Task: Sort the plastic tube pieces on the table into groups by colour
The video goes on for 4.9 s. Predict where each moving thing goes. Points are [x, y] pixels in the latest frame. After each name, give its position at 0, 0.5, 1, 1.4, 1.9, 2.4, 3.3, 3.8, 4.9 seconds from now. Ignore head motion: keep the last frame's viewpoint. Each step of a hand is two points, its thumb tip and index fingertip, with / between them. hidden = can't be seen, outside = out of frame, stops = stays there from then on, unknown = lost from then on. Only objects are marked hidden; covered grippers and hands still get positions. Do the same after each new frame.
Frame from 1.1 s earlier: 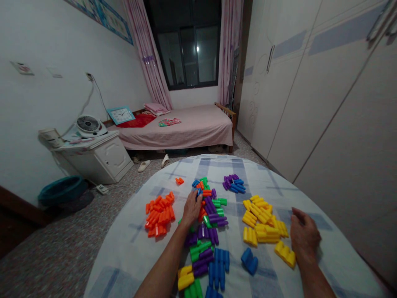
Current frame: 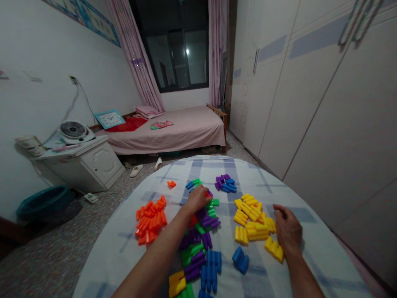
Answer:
long purple tube piece: hidden hidden hidden hidden outside outside outside outside [208, 246]
yellow tube piece: [177, 283] [177, 283] [177, 283] [177, 283] [177, 283] [177, 283] [177, 283] [193, 244] hidden
blue triple tube piece: outside outside outside outside outside outside outside outside [201, 282]
long blue tube piece: [212, 269] [212, 269] [212, 269] [212, 269] [212, 269] [212, 269] [212, 269] [212, 269] [213, 261]
orange tube piece: [207, 196] [190, 187] [161, 201] [160, 203] [160, 203] [160, 203] [160, 203] hidden hidden
orange tube piece: [194, 220] [194, 220] [194, 220] [194, 220] [195, 217] [193, 210] [157, 223] hidden hidden
left hand: [209, 198]/[210, 193] [192, 189]/[194, 186] [159, 199]/[159, 193] [189, 226]/[194, 210] [196, 222]/[199, 204] [195, 212]/[195, 206] [173, 247]/[175, 227] [195, 231]/[190, 217] [206, 297]/[207, 255]

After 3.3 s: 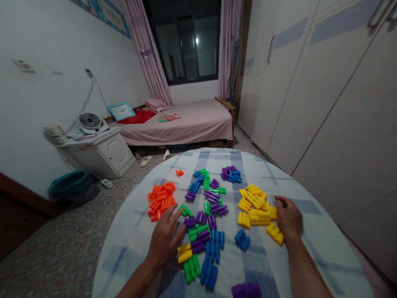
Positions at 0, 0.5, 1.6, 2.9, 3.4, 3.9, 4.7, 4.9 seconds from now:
long purple tube piece: [246, 291] [246, 291] [213, 227] [226, 229] stops
yellow tube piece: [185, 253] [199, 225] hidden [193, 224] stops
blue triple tube piece: [209, 274] [209, 274] [205, 251] [208, 236] stops
long blue tube piece: [215, 246] [215, 246] [216, 239] [224, 235] stops
left hand: [181, 225]/[183, 209] [201, 214]/[197, 202] [209, 267]/[212, 233] unknown
right hand: [279, 202]/[275, 198] [278, 202]/[274, 197] [276, 202]/[271, 197] [276, 202]/[271, 198] [275, 202]/[271, 198] [276, 202]/[271, 198] [253, 214]/[250, 206] [244, 247]/[242, 227]

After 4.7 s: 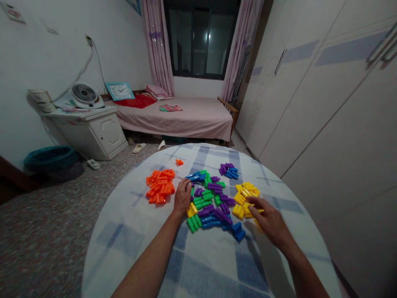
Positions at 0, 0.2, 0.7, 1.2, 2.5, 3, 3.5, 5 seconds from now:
long purple tube piece: [223, 217] [223, 217] [220, 217] [224, 229] [188, 263] stops
long blue tube piece: [219, 223] [219, 223] [217, 224] [216, 228] [208, 224] [235, 181] [237, 171] [248, 173]
short blue tube piece: [238, 232] [238, 232] [234, 234] [230, 235] hidden hidden hidden [258, 183]
right hand: [250, 205]/[247, 199] [237, 234]/[236, 217] [221, 227]/[223, 213] [220, 235]/[225, 224] [211, 227]/[210, 216] [234, 185]/[236, 178] [237, 172]/[239, 168] [226, 176]/[229, 166]

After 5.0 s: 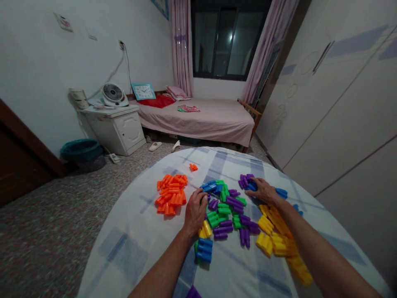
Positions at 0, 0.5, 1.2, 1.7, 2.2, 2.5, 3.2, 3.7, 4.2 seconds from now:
bunch of blue tube pieces: [252, 186] [263, 189] [268, 192] stops
bunch of purple tube pieces: [246, 180] [246, 180] [239, 177] [229, 174] stops
bunch of blue tube pieces: [211, 188] [211, 188] [211, 188] [211, 188] [210, 188] [208, 186] [207, 185] [236, 175] [264, 183]
left hand: [206, 196]/[209, 194] [206, 196]/[209, 194] [207, 196]/[210, 194] [204, 194]/[207, 190] stops
right hand: [246, 190]/[250, 178] [259, 190]/[261, 185] [238, 185]/[242, 172] [220, 191]/[213, 176] [219, 192]/[210, 183] [214, 186]/[209, 178] [208, 191]/[207, 182] [233, 178]/[233, 174] [271, 184]/[276, 177]

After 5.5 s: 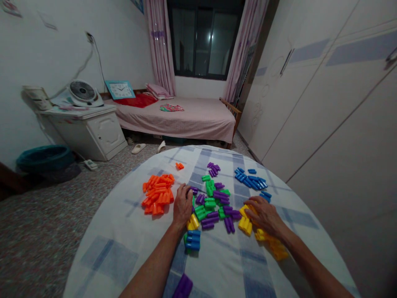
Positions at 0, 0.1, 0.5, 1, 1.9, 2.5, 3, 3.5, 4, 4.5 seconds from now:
bunch of purple tube pieces: [198, 197] [198, 197] [198, 197] [195, 191] [199, 200] [190, 206] [188, 208] [204, 195] [228, 172] [229, 172]
left hand: [190, 191]/[192, 186] [190, 191]/[192, 186] [190, 191]/[192, 187] [186, 188]/[185, 182] [185, 187]/[186, 183] [179, 186]/[184, 183] [171, 184]/[185, 183] [175, 185]/[189, 184] stops
right hand: [247, 207]/[244, 205] [250, 206]/[247, 204] [250, 193]/[248, 190] [198, 197]/[192, 189] [201, 202]/[199, 200] [188, 213]/[185, 203] [185, 216]/[186, 203] [203, 197]/[200, 192] [224, 168]/[226, 167] [201, 186]/[201, 177]

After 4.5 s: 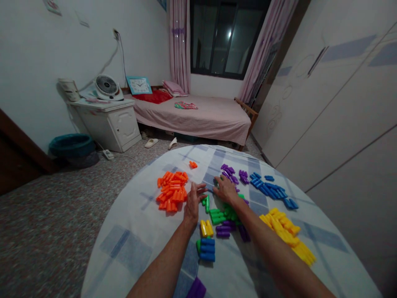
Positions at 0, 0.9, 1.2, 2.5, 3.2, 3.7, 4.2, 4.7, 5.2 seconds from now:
long purple tube piece: [197, 289] [197, 289] [197, 289] [197, 289] [197, 289] [189, 294] [189, 288] [188, 287] [191, 289]
purple tube piece: [238, 204] [235, 207] [243, 201] [233, 186] stops
green tube piece: [218, 185] [210, 198] [210, 198] [210, 198] hidden hidden hidden hidden hidden
left hand: [193, 184]/[204, 185] [193, 183]/[205, 186] [193, 183]/[204, 187] [198, 184]/[208, 188] [221, 204]/[220, 203] outside/[188, 268] outside/[190, 275] [185, 296]/[188, 280] outside/[190, 280]
right hand: [215, 187]/[215, 178] [236, 214]/[232, 202] [242, 203]/[241, 197] [229, 236]/[222, 229] [233, 274]/[226, 271] [234, 273]/[226, 270] [234, 274]/[226, 270] [235, 273]/[227, 270] [234, 272]/[227, 267]

